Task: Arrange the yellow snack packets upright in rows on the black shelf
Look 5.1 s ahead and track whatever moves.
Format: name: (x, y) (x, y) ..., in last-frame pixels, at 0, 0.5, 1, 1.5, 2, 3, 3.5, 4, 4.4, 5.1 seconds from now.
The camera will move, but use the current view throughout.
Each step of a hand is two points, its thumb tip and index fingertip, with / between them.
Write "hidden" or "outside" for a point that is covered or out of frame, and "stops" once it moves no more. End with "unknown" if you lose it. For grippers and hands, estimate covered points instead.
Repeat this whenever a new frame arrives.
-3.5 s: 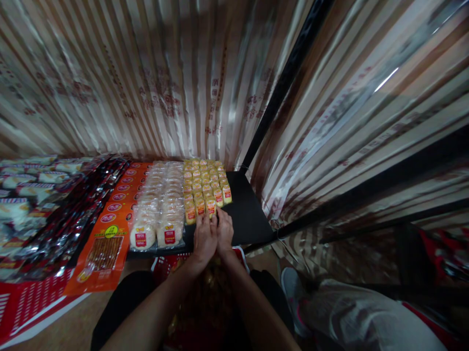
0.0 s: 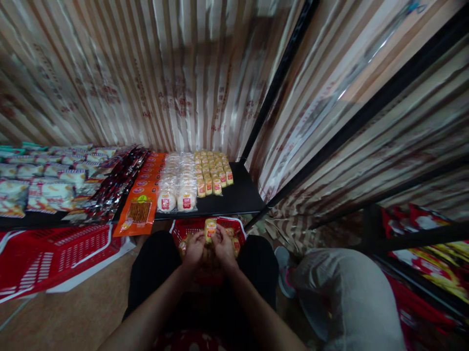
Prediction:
yellow snack packet with red label: (210, 230) (225, 210) (229, 193) (225, 187) stops
left hand: (205, 237)/(207, 233) (222, 212)/(223, 210) (226, 198)/(227, 191) (220, 202)/(224, 193) (219, 203)/(223, 194) (220, 202)/(224, 194) (221, 203)/(225, 194) (223, 204)/(225, 194) (204, 255)/(207, 246) unknown
right hand: (212, 235)/(212, 224) (228, 215)/(230, 206) (231, 195)/(234, 188) (226, 188)/(230, 181) (227, 186)/(228, 181) (228, 184)/(230, 178) (215, 172)/(212, 170) (228, 181)/(226, 173) (211, 245)/(209, 241) unknown

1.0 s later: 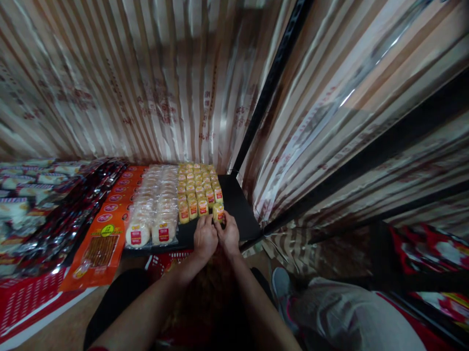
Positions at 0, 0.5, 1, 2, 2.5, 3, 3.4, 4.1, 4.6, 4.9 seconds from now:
yellow snack packet with red label: (218, 213) (214, 205) stops
left hand: (211, 226)/(214, 216) (204, 229)/(210, 217) (204, 230)/(209, 218) (205, 229)/(210, 218) (206, 230)/(211, 218) (209, 232)/(212, 219) (185, 299)/(190, 284) unknown
right hand: (218, 220)/(222, 211) (213, 211)/(218, 201) (213, 208)/(215, 201) (215, 207)/(217, 198) (198, 193)/(195, 189) (212, 207)/(211, 196) (194, 285)/(192, 278) unknown

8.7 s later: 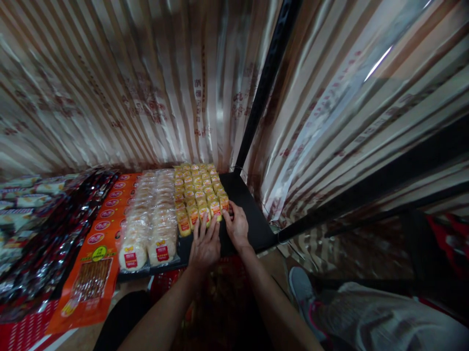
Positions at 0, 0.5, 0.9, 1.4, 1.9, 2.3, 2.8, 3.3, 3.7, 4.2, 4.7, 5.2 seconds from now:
yellow snack packet with red label: hidden hidden hidden hidden hidden hidden hidden hidden (203, 281) (201, 246) (198, 225) (196, 222)
left hand: (219, 239)/(220, 223) (219, 238)/(220, 223) (218, 239)/(221, 223) (213, 298)/(219, 281) (186, 313)/(192, 306) (188, 310)/(193, 304) (187, 314)/(194, 299) (192, 302)/(194, 293) (194, 294)/(198, 282) (194, 258)/(195, 247) (193, 246)/(195, 233) (193, 241)/(193, 228)
right hand: (226, 210)/(228, 202) (225, 211)/(227, 202) (225, 210)/(228, 201) (227, 244)/(225, 234) (197, 308)/(193, 310) (194, 313)/(194, 310) (194, 301)/(199, 292) (204, 299)/(203, 293) (204, 303)/(207, 289) (203, 267)/(204, 248) (202, 242)/(204, 228) (198, 238)/(200, 226)

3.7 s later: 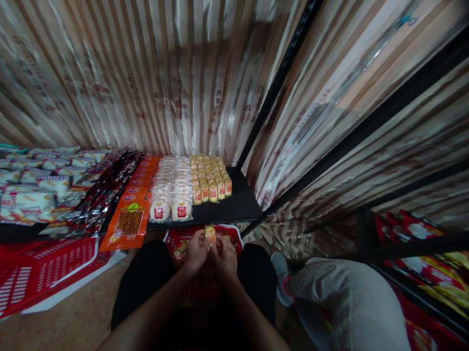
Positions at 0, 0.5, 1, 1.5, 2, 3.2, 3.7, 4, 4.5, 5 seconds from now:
yellow snack packet with red label: (210, 235) (211, 212) (209, 199) stops
yellow snack packet with red label: hidden hidden hidden hidden hidden hidden hidden hidden (203, 252) (200, 239)
left hand: (206, 238)/(208, 233) (208, 215)/(208, 209) (208, 208)/(208, 201) (207, 205)/(206, 198) (209, 208)/(208, 200) (186, 275)/(187, 272) unknown
right hand: (213, 244)/(214, 238) (213, 223)/(214, 212) (212, 208)/(214, 200) stops

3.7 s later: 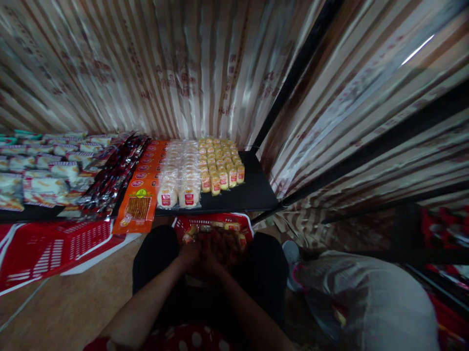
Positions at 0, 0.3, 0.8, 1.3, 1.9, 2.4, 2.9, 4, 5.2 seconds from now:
yellow snack packet with red label: hidden hidden (211, 241) (207, 229) (211, 201) (209, 190) stops
right hand: (191, 264)/(190, 254) (203, 253)/(202, 254) (223, 242)/(223, 236) (217, 229)/(214, 225) (216, 205)/(215, 198) (213, 200)/(213, 195) (209, 199)/(213, 193) (220, 203)/(217, 191) (218, 202)/(213, 188)

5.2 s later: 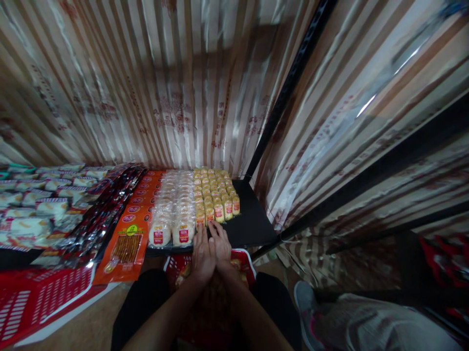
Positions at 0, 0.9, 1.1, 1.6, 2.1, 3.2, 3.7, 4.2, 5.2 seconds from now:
left hand: (210, 239)/(205, 226) (211, 237)/(206, 225) (211, 237)/(206, 224) (213, 238)/(208, 227) (215, 233)/(214, 220) (223, 231)/(229, 220) (238, 227)/(239, 215) (239, 226)/(241, 213) (237, 221)/(239, 210)
right hand: (213, 238)/(208, 222) (213, 233)/(208, 218) (214, 234)/(209, 218) (218, 236)/(213, 222) (221, 232)/(217, 216) (237, 221)/(232, 211) (245, 196)/(241, 190) (244, 196)/(239, 191) (236, 173)/(225, 174)

